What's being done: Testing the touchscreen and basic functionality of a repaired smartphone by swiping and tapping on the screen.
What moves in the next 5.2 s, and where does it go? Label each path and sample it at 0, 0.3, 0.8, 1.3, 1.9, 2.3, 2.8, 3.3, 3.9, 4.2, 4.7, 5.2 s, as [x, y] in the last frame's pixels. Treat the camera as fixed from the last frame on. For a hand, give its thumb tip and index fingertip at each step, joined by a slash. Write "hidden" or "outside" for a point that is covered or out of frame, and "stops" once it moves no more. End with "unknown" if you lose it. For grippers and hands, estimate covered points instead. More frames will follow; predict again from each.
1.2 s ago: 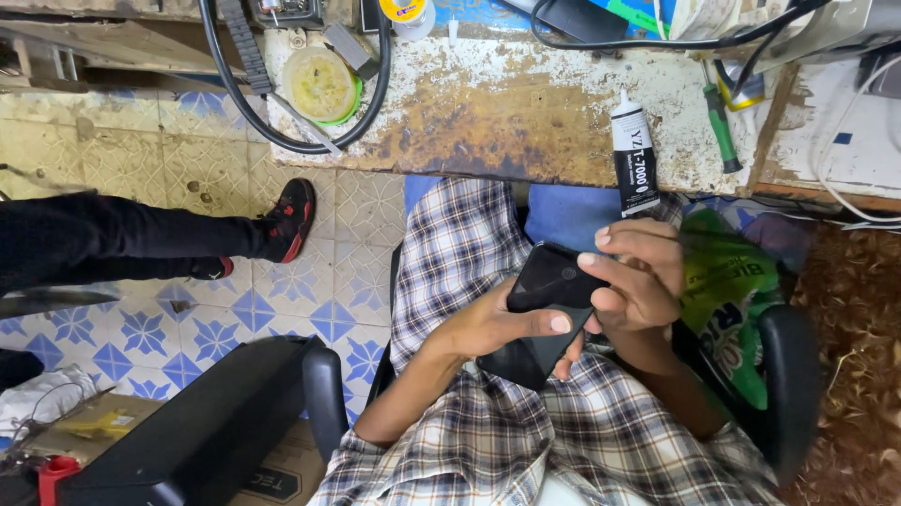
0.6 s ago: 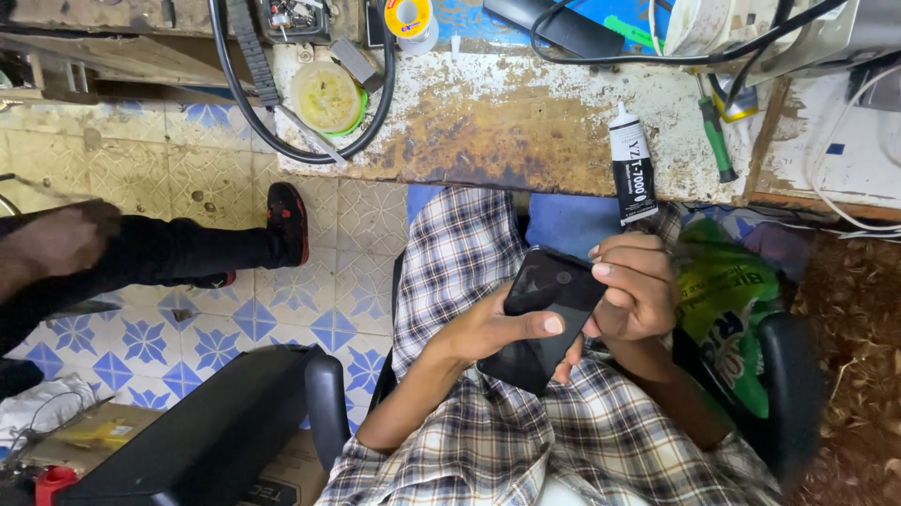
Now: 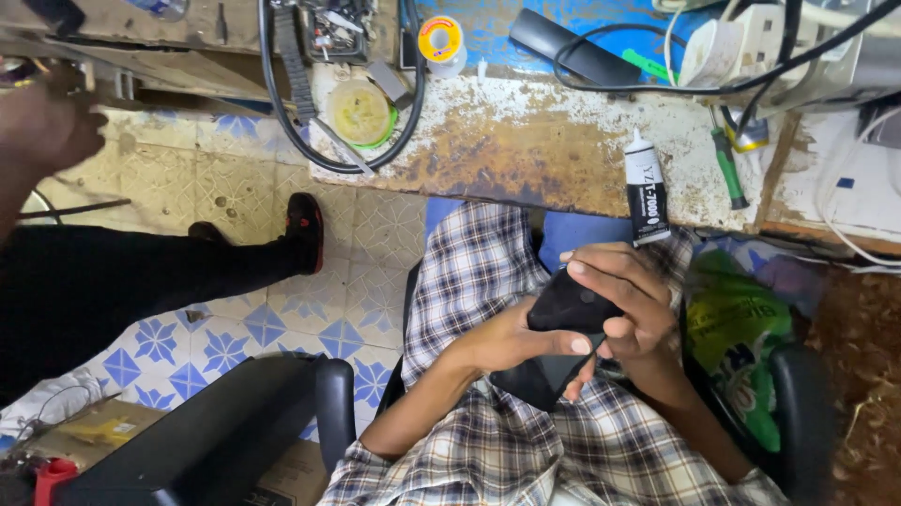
black smartphone: [558, 336] [548, 341] [556, 350] [555, 353] [558, 347] [549, 328] [542, 313] [559, 319] [562, 333] [559, 335] [574, 349] [550, 318]
left hand: [603, 362]/[616, 350] [591, 354]/[603, 356] [596, 368]/[614, 364] [594, 361]/[613, 343] [586, 337]/[610, 319] [572, 325]/[596, 306] [560, 312]/[589, 311] [587, 341]/[579, 351] [593, 368]/[580, 365] [590, 370]/[582, 357] [599, 384]/[584, 379] [589, 331]/[587, 339]
right hand: [614, 337]/[568, 263] [599, 344]/[598, 275] [609, 344]/[570, 273] [614, 330]/[559, 264] [628, 324]/[579, 271] [645, 292]/[640, 281] [629, 243]/[588, 236] [602, 270]/[581, 267] [603, 290]/[623, 318] [600, 287]/[580, 299] [589, 301]/[601, 318] [652, 253]/[653, 195]

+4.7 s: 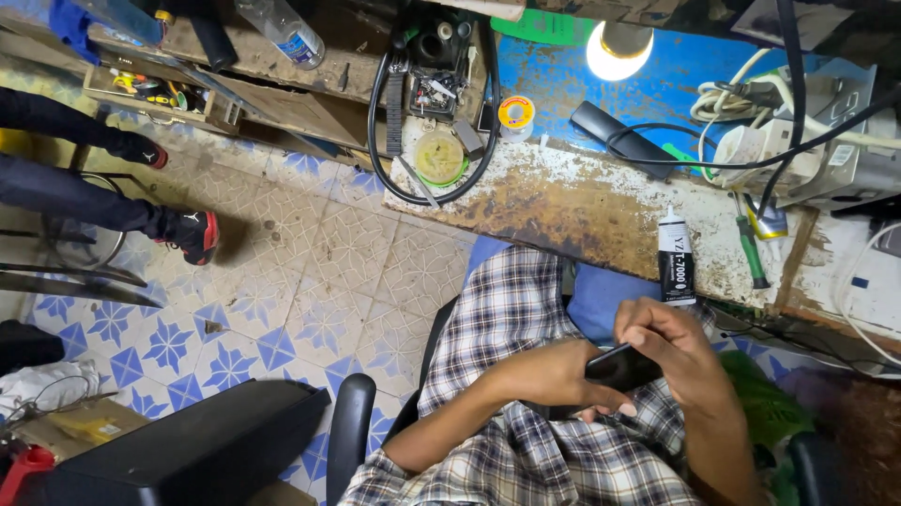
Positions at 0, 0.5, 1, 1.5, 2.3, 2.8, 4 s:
black smartphone: [608, 377] [590, 340] [595, 325] [594, 326] [581, 338] [578, 344] [586, 311]
left hand: [629, 412]/[613, 410] [627, 355]/[623, 365] [638, 342]/[627, 352] [622, 347]/[611, 357] [613, 354]/[608, 365] [611, 362]/[614, 359] [584, 274]/[637, 302]
right hand: [627, 331]/[635, 351] [686, 302]/[691, 250] [685, 289]/[658, 268] [635, 297]/[617, 292] [639, 309]/[609, 291] [635, 308]/[607, 293] [713, 307]/[692, 267]

